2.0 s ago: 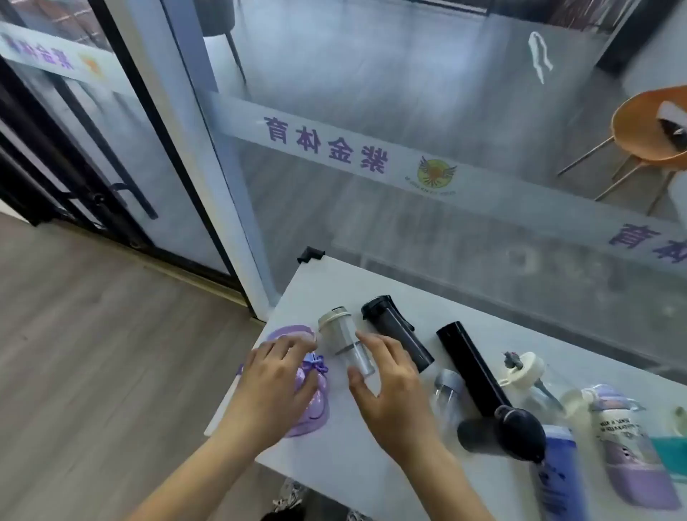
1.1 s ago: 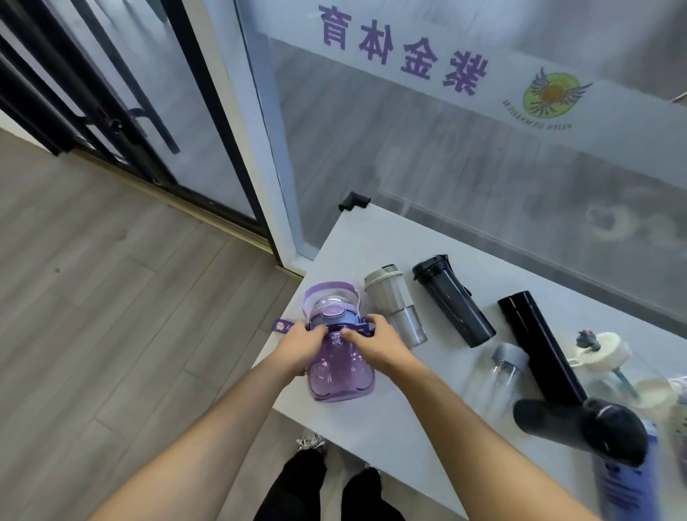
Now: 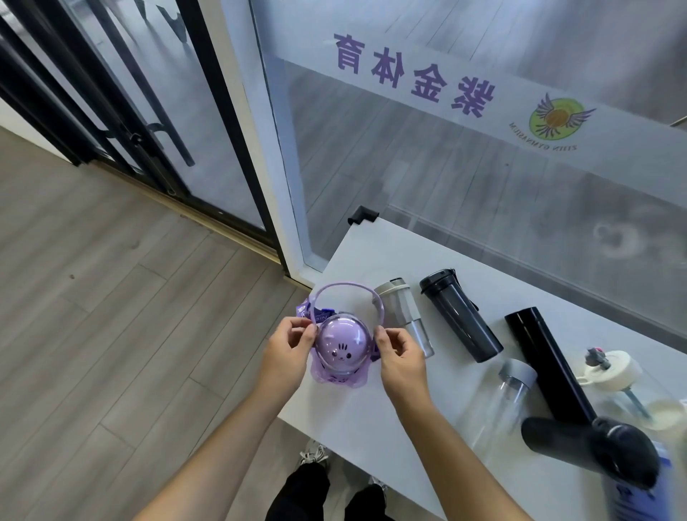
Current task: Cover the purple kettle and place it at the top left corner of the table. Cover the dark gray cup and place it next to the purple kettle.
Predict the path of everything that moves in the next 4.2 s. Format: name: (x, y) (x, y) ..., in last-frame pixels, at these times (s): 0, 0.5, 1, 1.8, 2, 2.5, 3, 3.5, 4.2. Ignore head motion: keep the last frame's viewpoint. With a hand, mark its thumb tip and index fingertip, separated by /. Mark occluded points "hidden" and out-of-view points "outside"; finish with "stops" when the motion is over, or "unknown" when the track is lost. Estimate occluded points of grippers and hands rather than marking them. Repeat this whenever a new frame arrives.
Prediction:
purple kettle bottle with handle: (343, 347) (330, 331) (365, 209) (373, 234) (377, 227) stops
dark gray cup with strap: (462, 315) (462, 315) (462, 315) (462, 315) (462, 315) (462, 315) (462, 315) (445, 297) (456, 252)
left hand: (312, 326)/(313, 330) (298, 315)/(314, 309) (333, 193)/(350, 180) (354, 216)/(369, 211) (358, 206)/(371, 203) (364, 200)/(376, 200) (369, 268)/(364, 257) (410, 327)/(404, 281) (404, 333)/(404, 283)
right hand: (377, 327)/(372, 338) (360, 320)/(364, 305) (390, 211)/(407, 197) (392, 213)/(393, 223) (396, 205)/(396, 216) (401, 200)/(403, 211) (445, 260)/(459, 252) (425, 293)/(451, 274) (440, 257)/(473, 228)

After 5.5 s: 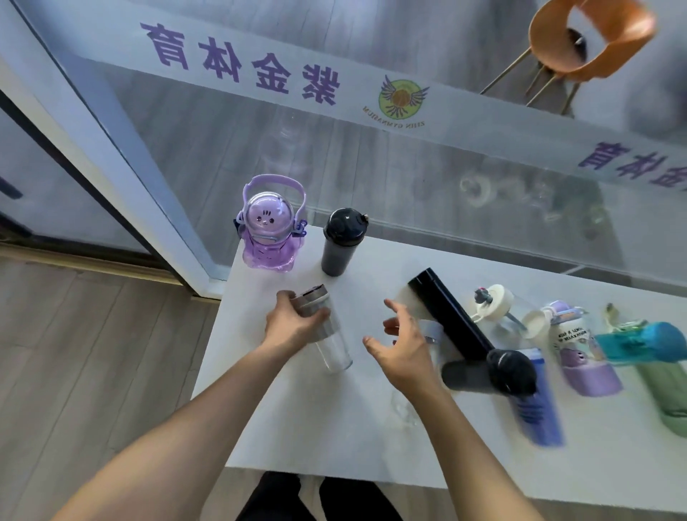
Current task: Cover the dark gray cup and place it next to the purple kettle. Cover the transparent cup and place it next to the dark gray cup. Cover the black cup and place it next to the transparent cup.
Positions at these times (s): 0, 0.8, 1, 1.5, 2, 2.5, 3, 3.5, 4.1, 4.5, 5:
transparent cup with beige lid and sleeve: (323, 328) (385, 313) (398, 293) (395, 248) stops
tall black thermos cup: (451, 314) (451, 314) (451, 314) (451, 314) (451, 314) (451, 314) (460, 304) (477, 253) (466, 256) stops
left hand: (330, 310)/(298, 297) (405, 340)/(374, 292) (383, 315)/(372, 274) (334, 261)/(352, 213) (338, 268)/(354, 217) (380, 268)/(399, 229) (392, 280)/(415, 240) (395, 282)/(416, 240) (392, 283)/(416, 239) (392, 285)/(417, 242) (423, 285)/(425, 260)
right hand: (366, 338)/(386, 300) (395, 329)/(390, 283) (404, 306)/(401, 265) (399, 265)/(402, 224) (392, 260)/(401, 232) (437, 273)/(449, 246) (424, 281)/(436, 265) (466, 260)/(487, 230) (461, 262)/(486, 229) (462, 263)/(488, 225) (521, 294)/(532, 270)

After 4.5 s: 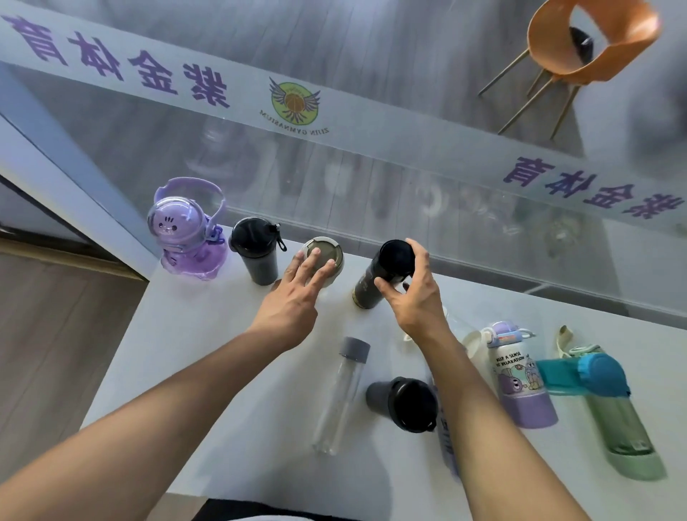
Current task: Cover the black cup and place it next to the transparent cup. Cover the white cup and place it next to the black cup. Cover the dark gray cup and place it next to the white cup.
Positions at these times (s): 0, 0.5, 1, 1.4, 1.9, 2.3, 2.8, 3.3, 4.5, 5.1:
white straw cup with ring handle: (459, 336) (459, 336) (458, 334) (440, 325) (442, 293) (434, 294) stops
dark gray cup with black lid: (404, 403) (404, 403) (404, 403) (404, 403) (404, 403) (404, 403) (404, 403) (406, 404) (505, 308) (501, 303)
left hand: (302, 301)/(330, 257) (329, 304)/(336, 277) (423, 390)/(425, 370) (445, 421)/(431, 384) (444, 419)/(429, 384) (446, 419)/(428, 384) (452, 423)/(434, 383) (412, 450)/(402, 400) (478, 418)/(473, 394) (481, 412)/(475, 390)
right hand: (376, 281)/(407, 242) (438, 317)/(455, 292) (459, 338)/(459, 317) (424, 340)/(436, 300) (435, 310)/(450, 275) (432, 314)/(448, 280) (441, 322)/(468, 281) (426, 452)/(427, 388) (513, 326)/(529, 289) (507, 319)/(525, 282)

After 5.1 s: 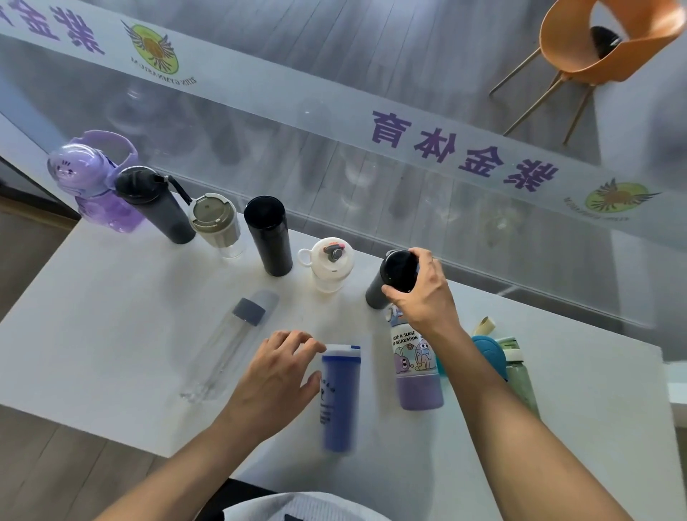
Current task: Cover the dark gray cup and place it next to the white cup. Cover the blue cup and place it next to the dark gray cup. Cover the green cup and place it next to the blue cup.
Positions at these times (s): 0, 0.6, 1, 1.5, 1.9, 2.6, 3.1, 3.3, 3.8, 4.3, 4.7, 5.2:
teal blue cup with strap: (483, 357) (483, 357) (471, 360) (480, 320) (449, 297) (452, 298) stops
green bottle with flip lid: (520, 379) (520, 379) (520, 379) (520, 379) (520, 379) (520, 379) (520, 379) (523, 411) (534, 361) (549, 324) stops
purple and white cartoon bottle: (413, 359) (413, 359) (422, 360) (411, 412) (407, 420) stops
left hand: (320, 372)/(323, 352) (408, 365)/(416, 333) (438, 363)/(434, 330) (430, 424)/(429, 378) (428, 432)/(429, 385) (431, 434)/(432, 386) (431, 437)/(432, 387) (431, 436)/(436, 390) (433, 437)/(437, 393) (433, 437)/(438, 394) (432, 437)/(437, 395) (428, 430)/(428, 384)
right hand: (384, 289)/(409, 255) (453, 350)/(482, 321) (466, 375)/(484, 333) (476, 334)/(495, 296) (447, 310)/(462, 273) (448, 310)/(469, 275) (472, 325)/(515, 277) (493, 367)/(536, 354) (515, 341)/(546, 332) (520, 330)/(559, 309) (524, 331)/(563, 311) (510, 353)/(545, 337)

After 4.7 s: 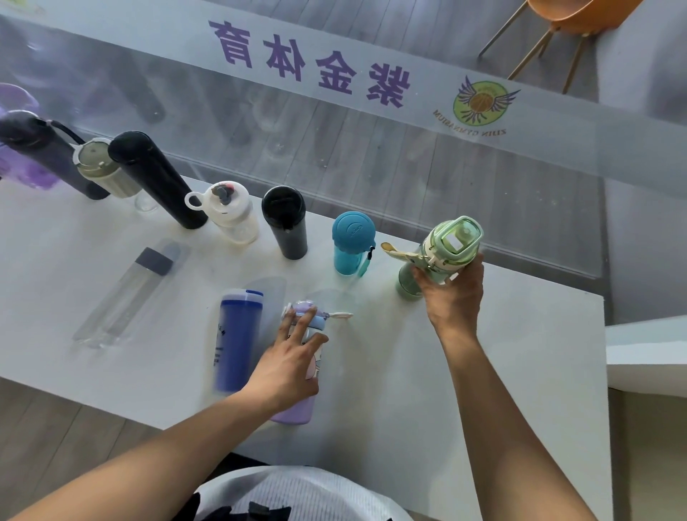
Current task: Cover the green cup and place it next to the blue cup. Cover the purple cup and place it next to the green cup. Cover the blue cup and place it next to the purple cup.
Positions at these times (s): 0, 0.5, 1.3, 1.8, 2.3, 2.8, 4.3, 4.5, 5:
purple and white cartoon bottle: (299, 363) (299, 363) (296, 362) (353, 376) (400, 368) (439, 366) (483, 290) stops
blue tumbler with white lid: (237, 341) (237, 341) (235, 345) (259, 370) (330, 378) (347, 395) (471, 386) (505, 390) (576, 366)
left hand: (319, 378)/(328, 337) (312, 370)/(313, 324) (243, 321)/(231, 289) (269, 353)/(261, 312) (350, 379)/(350, 327) (370, 373)/(358, 340) (467, 402)/(452, 341) (505, 417)/(491, 348) (514, 331)/(538, 288)
right hand: (412, 266)/(455, 246) (404, 293)/(448, 278) (276, 320)/(310, 312) (348, 353)/(398, 334) (409, 356)/(450, 341) (462, 364)/(495, 342) (497, 388)/(528, 349) (466, 413)/(487, 370) (525, 375)/(555, 351)

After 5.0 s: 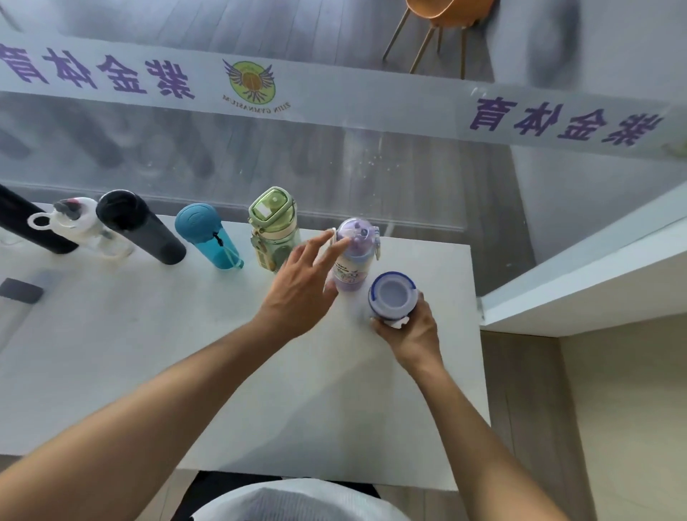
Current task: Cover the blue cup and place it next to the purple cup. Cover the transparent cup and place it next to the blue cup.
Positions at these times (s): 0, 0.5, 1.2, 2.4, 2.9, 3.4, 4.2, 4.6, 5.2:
blue tumbler with white lid: (392, 300) (424, 257) (422, 260) (416, 266) stops
slim transparent bottle with gray cap: (13, 309) (13, 309) (13, 309) (13, 309) (13, 309) (13, 309) (139, 303) (291, 319) (455, 303)
left hand: (336, 280)/(343, 236) (334, 283)/(354, 235) (336, 285)/(355, 235) (137, 366)/(136, 338) outside outside (77, 348)/(79, 292) (181, 351)/(190, 316) (327, 382)/(328, 355)
right hand: (370, 321)/(397, 295) (399, 276)/(429, 257) (398, 280)/(427, 263) (192, 346)/(197, 308) (30, 345)/(43, 314) (22, 318)/(33, 292) (81, 292)/(122, 268) (251, 331)/(283, 299) (446, 312)/(477, 281)

